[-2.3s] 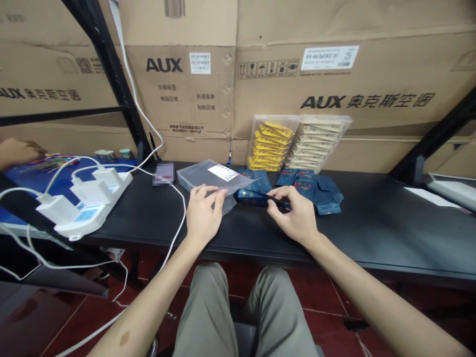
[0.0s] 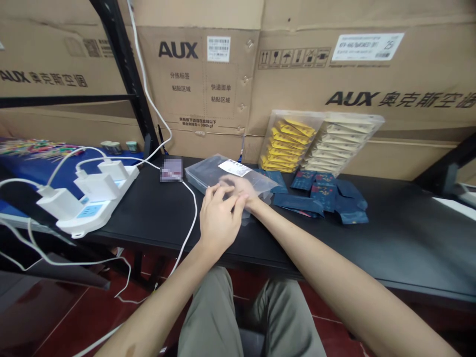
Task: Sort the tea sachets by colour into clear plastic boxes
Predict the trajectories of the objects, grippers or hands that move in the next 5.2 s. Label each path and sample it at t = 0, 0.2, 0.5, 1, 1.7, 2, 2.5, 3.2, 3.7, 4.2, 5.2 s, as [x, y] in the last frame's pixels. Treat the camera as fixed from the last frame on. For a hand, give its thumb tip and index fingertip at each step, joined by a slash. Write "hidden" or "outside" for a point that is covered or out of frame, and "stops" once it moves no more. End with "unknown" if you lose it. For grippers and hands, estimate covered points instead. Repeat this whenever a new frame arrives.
dark blue tea sachet: [296, 203] [296, 203] [296, 203] [296, 203] [288, 201] [291, 198] [299, 193] [262, 202] [242, 199] hidden hidden
right hand: [220, 187]/[218, 184] [218, 190]/[213, 181] [219, 197]/[210, 185] [258, 205]/[249, 205] [300, 213]/[296, 203] [309, 206]/[302, 194] [315, 205]/[309, 190] [279, 215]/[270, 207] [252, 201]/[236, 194] [246, 192]/[243, 181] [227, 203]/[216, 192]

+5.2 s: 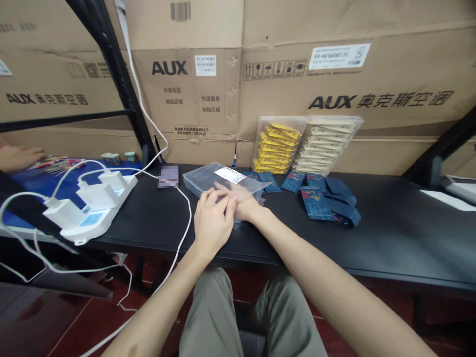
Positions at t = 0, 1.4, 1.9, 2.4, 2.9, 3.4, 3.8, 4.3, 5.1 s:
dark blue tea sachet: [316, 204] [316, 204] [310, 203] [304, 201] [298, 200] [274, 209] [274, 210] [289, 195] [256, 209]
right hand: [220, 206]/[210, 196] [280, 189]/[274, 190] [301, 197]/[311, 188] [296, 193]/[290, 175] [303, 190]/[293, 179] [289, 201]/[279, 196] [269, 222]/[270, 202] [304, 193]/[307, 175] [270, 217]/[263, 211]

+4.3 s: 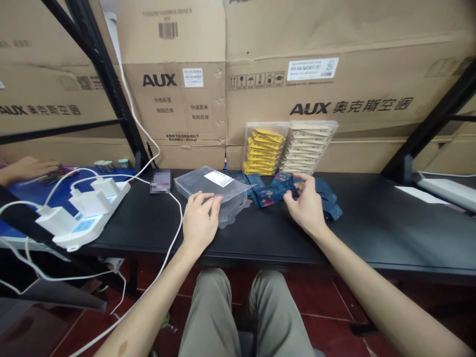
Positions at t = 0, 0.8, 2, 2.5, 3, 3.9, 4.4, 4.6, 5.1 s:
dark blue tea sachet: [271, 194] [240, 208] hidden hidden hidden hidden hidden hidden hidden
dark blue tea sachet: [331, 208] [331, 208] [331, 208] [331, 208] [331, 208] [304, 201] [294, 198] [290, 201] [287, 203]
right hand: [285, 192]/[288, 176] [254, 215]/[248, 210] [217, 192]/[219, 188] [210, 200]/[206, 193] [215, 205]/[210, 203] [299, 188]/[309, 184] [282, 199]/[291, 190] [277, 204]/[284, 189] [278, 204]/[279, 203]

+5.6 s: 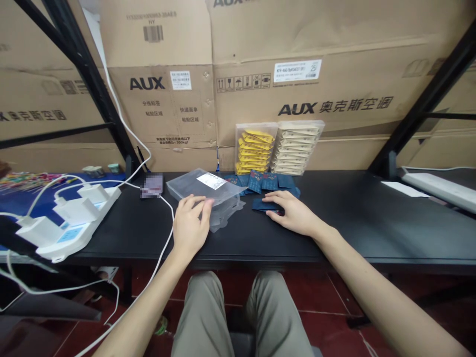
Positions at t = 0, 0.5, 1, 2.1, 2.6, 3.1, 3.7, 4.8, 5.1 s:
dark blue tea sachet: [268, 205] [273, 196] [271, 197] [220, 206] hidden hidden hidden hidden hidden
right hand: [268, 211]/[262, 201] [275, 197]/[271, 193] [277, 199]/[271, 190] [221, 213]/[216, 201] [218, 200]/[215, 189] [216, 199]/[216, 202] [207, 210]/[196, 196] [231, 199]/[232, 205] [249, 195]/[251, 187]

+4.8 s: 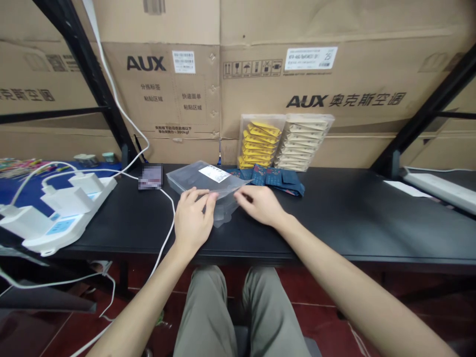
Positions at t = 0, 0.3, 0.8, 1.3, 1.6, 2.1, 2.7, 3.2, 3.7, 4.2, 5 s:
dark blue tea sachet: [259, 176] [259, 176] [257, 183] [259, 201] [262, 205] [255, 204] [246, 193] [242, 192] [231, 202] [229, 210] hidden
right hand: [236, 193]/[236, 199] [254, 190]/[255, 182] [252, 193]/[253, 194] [254, 191]/[258, 183] [255, 192]/[265, 184] [258, 188]/[261, 183] [259, 186]/[269, 179] [256, 192]/[267, 187] [237, 209]/[233, 204] [230, 223]/[227, 201] [216, 209]/[216, 201]

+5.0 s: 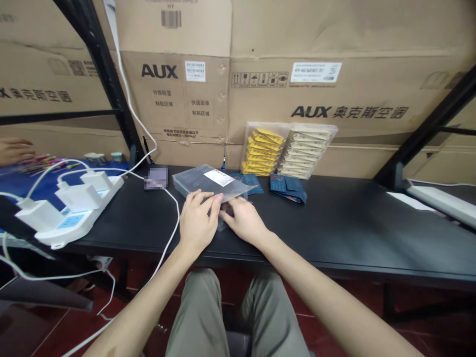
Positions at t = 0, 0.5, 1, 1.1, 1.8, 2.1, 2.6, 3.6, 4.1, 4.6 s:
dark blue tea sachet: [252, 183] [252, 183] [252, 183] [252, 183] [257, 184] [264, 186] [261, 193] [247, 205] [237, 203] [236, 209]
right hand: [219, 211]/[219, 204] [217, 205]/[209, 202] [226, 208]/[228, 214] [241, 200]/[250, 213] [252, 197]/[257, 191] [263, 194]/[269, 185] [267, 192]/[267, 188] [265, 199]/[258, 199] [245, 211]/[240, 207] [243, 210]/[233, 202]

